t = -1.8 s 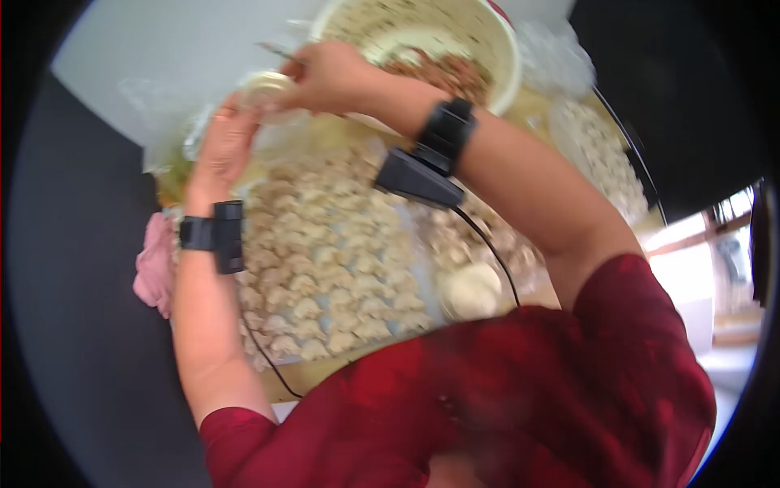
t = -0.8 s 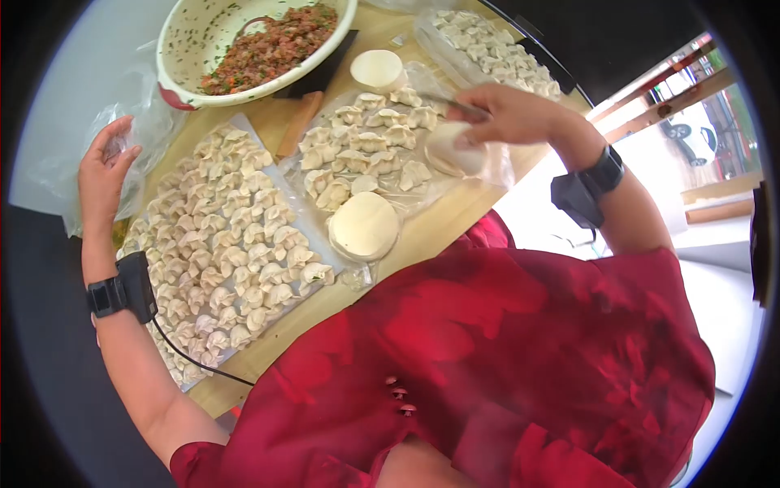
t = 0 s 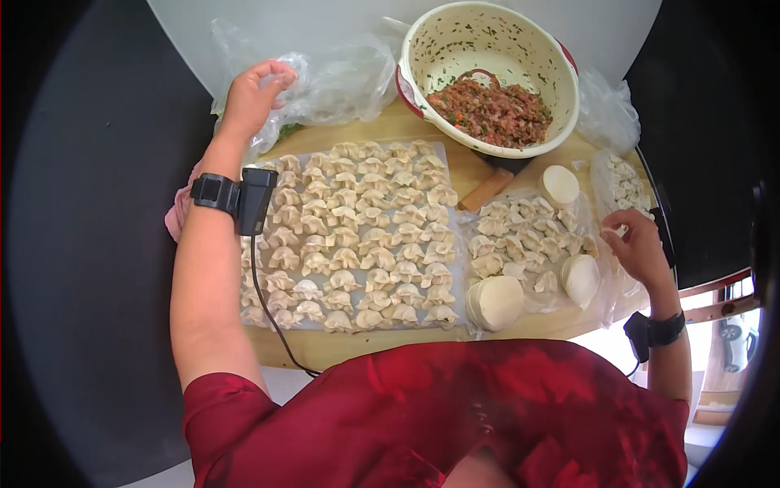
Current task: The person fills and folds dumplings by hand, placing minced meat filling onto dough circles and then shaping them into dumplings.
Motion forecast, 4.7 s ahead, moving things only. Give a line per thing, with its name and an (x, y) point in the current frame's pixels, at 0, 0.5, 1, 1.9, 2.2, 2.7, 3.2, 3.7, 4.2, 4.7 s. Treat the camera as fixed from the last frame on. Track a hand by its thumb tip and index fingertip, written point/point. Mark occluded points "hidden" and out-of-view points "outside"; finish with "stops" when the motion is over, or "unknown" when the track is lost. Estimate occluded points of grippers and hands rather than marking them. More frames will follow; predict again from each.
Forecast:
flat metal filling spatula: (558, 225) (420, 141) (412, 77) (429, 85) (505, 65) (642, 198) (661, 219) (658, 258) hidden (698, 299)
small crumpled clear plastic bag: (288, 73) (344, 64) (324, 107) (367, 66) hidden hidden hidden hidden hidden hidden
left hand: (285, 76)/(290, 77) (302, 49)/(324, 40) (314, 106)/(323, 83) (392, 99)/(398, 91) (377, 96)/(382, 84) (393, 159)/(404, 133) (354, 94)/(328, 77) (355, 126)/(365, 102) outside/(317, 431) (644, 278)/(641, 256)
right hand: (607, 232)/(607, 227) (372, 91)/(376, 99) (391, 104)/(380, 95) (409, 76)/(373, 87) (483, 60)/(447, 69) (642, 177)/(615, 176) (663, 199)/(640, 195) (657, 260)/(640, 248) (730, 326)/(720, 307) (672, 244)/(664, 238)

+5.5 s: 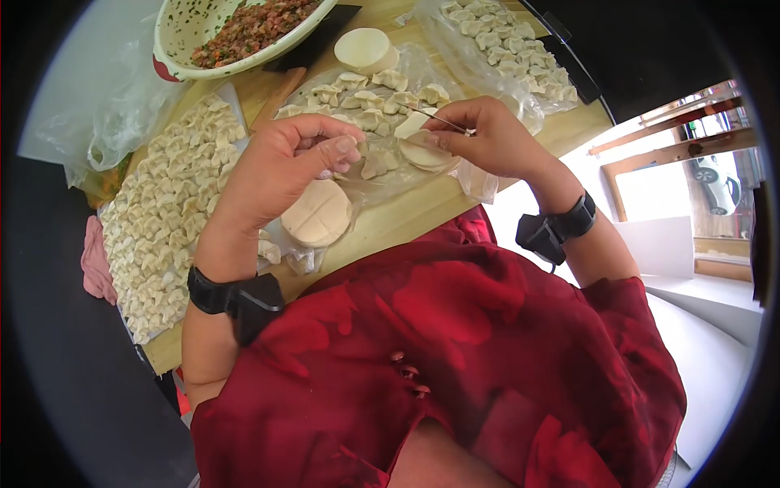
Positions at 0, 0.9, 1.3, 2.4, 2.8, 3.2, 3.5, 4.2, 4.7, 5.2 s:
flat metal filling spatula: (436, 118) (405, 37) (376, 24) (391, 33) (379, 48) (414, 48) (471, 82) (436, 77) (444, 74) outside
round dough wrapper / dumpling: (416, 124) (335, 87) (317, 91) (328, 81) (324, 71) (355, 88) (411, 103) (360, 139) (287, 119) (242, 112)
round dough wrapper: hidden hidden hidden hidden hidden hidden hidden (411, 125) (428, 139) (428, 139)
left hand: (351, 143)/(360, 139) (324, 68)/(330, 64) (300, 72)/(311, 58) (301, 72)/(320, 70) (312, 83)/(323, 73) (328, 96)/(339, 84) (316, 93)/(335, 84) (374, 137)/(374, 121) (278, 99)/(291, 94) (228, 97)/(243, 94)
right hand: (434, 139)/(430, 134) (370, 63)/(374, 68) (336, 57)/(348, 64) (343, 78)/(353, 75) (344, 92)/(351, 85) (380, 67)/(379, 69) (446, 78)/(436, 79) (402, 107)/(410, 101) (439, 97)/(443, 93) outside

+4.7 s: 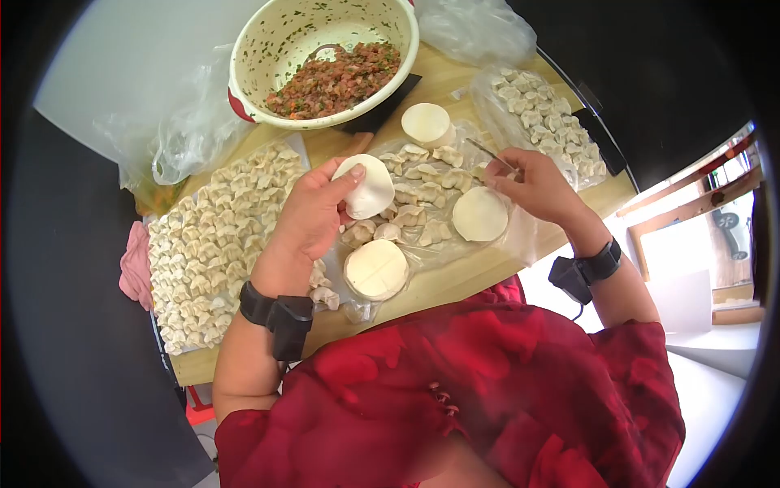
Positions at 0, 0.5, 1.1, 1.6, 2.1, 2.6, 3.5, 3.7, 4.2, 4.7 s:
flat metal filling spatula: (497, 159) (390, 73) (356, 80) (370, 82) (338, 90) (345, 101) (359, 131) (368, 130) (350, 123) (377, 141)
round dough wrapper / dumpling: (364, 185) (320, 169) (333, 153) (333, 151) (325, 140) (325, 135) (324, 142) (333, 144) (329, 133) (336, 139)
left hand: (360, 168)/(368, 163) (310, 153)/(321, 152) (307, 144)/(331, 137) (310, 142)/(330, 134) (300, 134)/(318, 125) (296, 130)/(314, 119) (294, 136)/(318, 126) (302, 136)/(327, 127) (291, 129)/(319, 116) (299, 124)/(334, 115)
right hand: (492, 180)/(495, 175) (409, 79)/(406, 77) (373, 75)/(366, 75) (384, 72)/(377, 69) (360, 79)/(352, 80) (372, 97)/(356, 93) (387, 125)/(369, 121) (391, 133)/(376, 132) (410, 134)/(362, 116) (372, 145)/(361, 125)

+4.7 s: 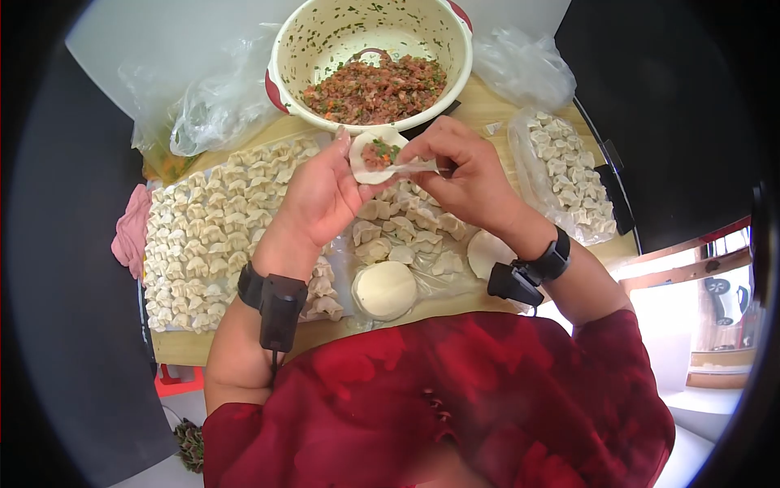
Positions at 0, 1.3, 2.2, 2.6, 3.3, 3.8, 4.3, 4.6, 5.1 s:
flat metal filling spatula: (420, 168) (430, 135) (451, 125) (480, 188) (528, 109) (527, 108) (531, 120) (522, 122) (518, 117)
round dough wrapper / dumpling: (378, 155) (402, 154) (442, 148) (499, 186) (531, 129) (522, 126) hidden hidden hidden
flattened clear plastic bag liner: (534, 177) (534, 177) (534, 177) (534, 177) (534, 177) (534, 177) (536, 164) (528, 163) (524, 161)
left hand: (343, 131)/(379, 128) (393, 149)/(397, 135) (430, 142)/(427, 137) (477, 179)/(485, 169) (404, 180)/(410, 172) (401, 192)/(409, 185) (402, 198)/(407, 193) stops
right hand: (414, 171)/(409, 149) (420, 158)/(426, 154) (461, 155)/(470, 151) (492, 202)/(498, 171) (526, 128)/(527, 119) (528, 126)/(522, 118) (533, 127)/(532, 121) (520, 132)/(518, 121) (516, 123)/(513, 112)

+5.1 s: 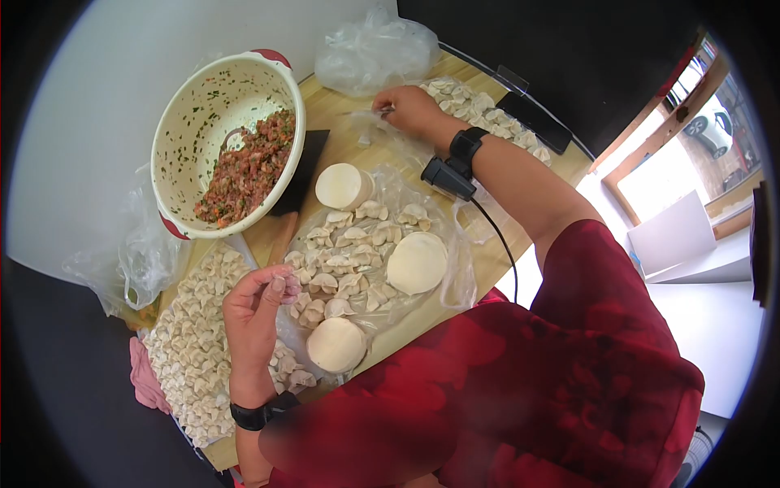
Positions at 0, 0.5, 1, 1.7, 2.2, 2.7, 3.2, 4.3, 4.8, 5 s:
flat metal filling spatula: (384, 110) (375, 104) (409, 85) (348, 123) (386, 122) (376, 102) (367, 82) (351, 107) (388, 63) (375, 78)
flattened clear plastic bag liner: (412, 148) (411, 145) (428, 158) (412, 168) (426, 168) (445, 158) (412, 151) (400, 159) (419, 151) (416, 150)
left hand: (279, 279)/(286, 269) (281, 282)/(289, 271) (283, 285)/(291, 274) (289, 296)/(297, 285) (289, 294)/(298, 283) (284, 298)/(292, 287) (285, 293)/(293, 282) (342, 144)/(351, 126) (347, 138)/(350, 133) (338, 137)/(336, 136)
right hand: (385, 117)/(377, 108) (385, 113)/(376, 103) (416, 102)/(412, 94) (357, 139)/(363, 142) (382, 138)/(388, 126) (345, 136)/(349, 134) (371, 104)/(371, 103) (363, 123)/(357, 112) (392, 81)/(391, 78) (384, 89)/(383, 87)

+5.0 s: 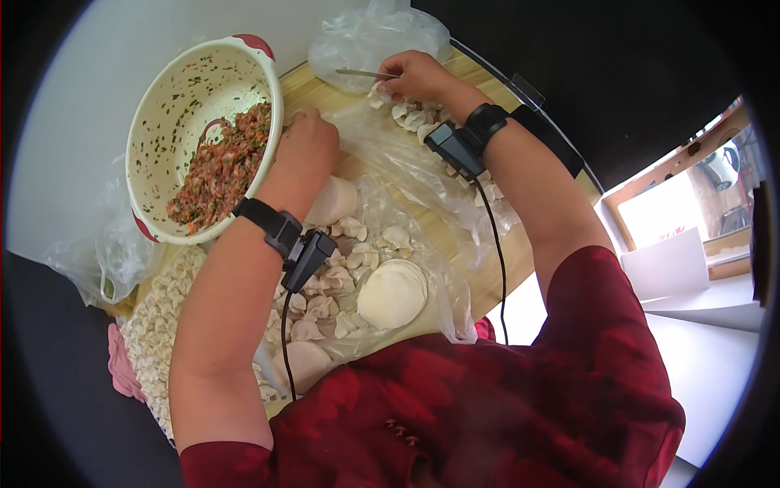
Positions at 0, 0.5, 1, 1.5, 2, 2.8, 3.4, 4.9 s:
flat metal filling spatula: (372, 74) (373, 81) (388, 87) (379, 176) (366, 327) (386, 270) (283, 259) (231, 198)
round dough wrapper: (392, 293) (392, 293) (392, 293) (392, 293) (392, 293) (389, 290) (296, 295) (235, 245)
flattened clear plastic bag liner: (408, 161) (405, 163) (405, 159) (418, 189) (418, 189) (418, 189) (418, 189) hidden
left hand: (322, 140)/(320, 138) (318, 136)/(311, 126) (314, 147)/(328, 120) (247, 272)/(261, 239) (268, 372)/(271, 344) (317, 360)/(327, 339) (284, 303)/(304, 281) (199, 253)/(214, 230)
right hand: (381, 88)/(380, 85) (384, 95)/(381, 88) (389, 94)/(386, 87) (400, 117)/(404, 119) (386, 335)/(385, 321) (394, 298)/(401, 294) (293, 277)/(284, 272) (236, 188)/(231, 184)

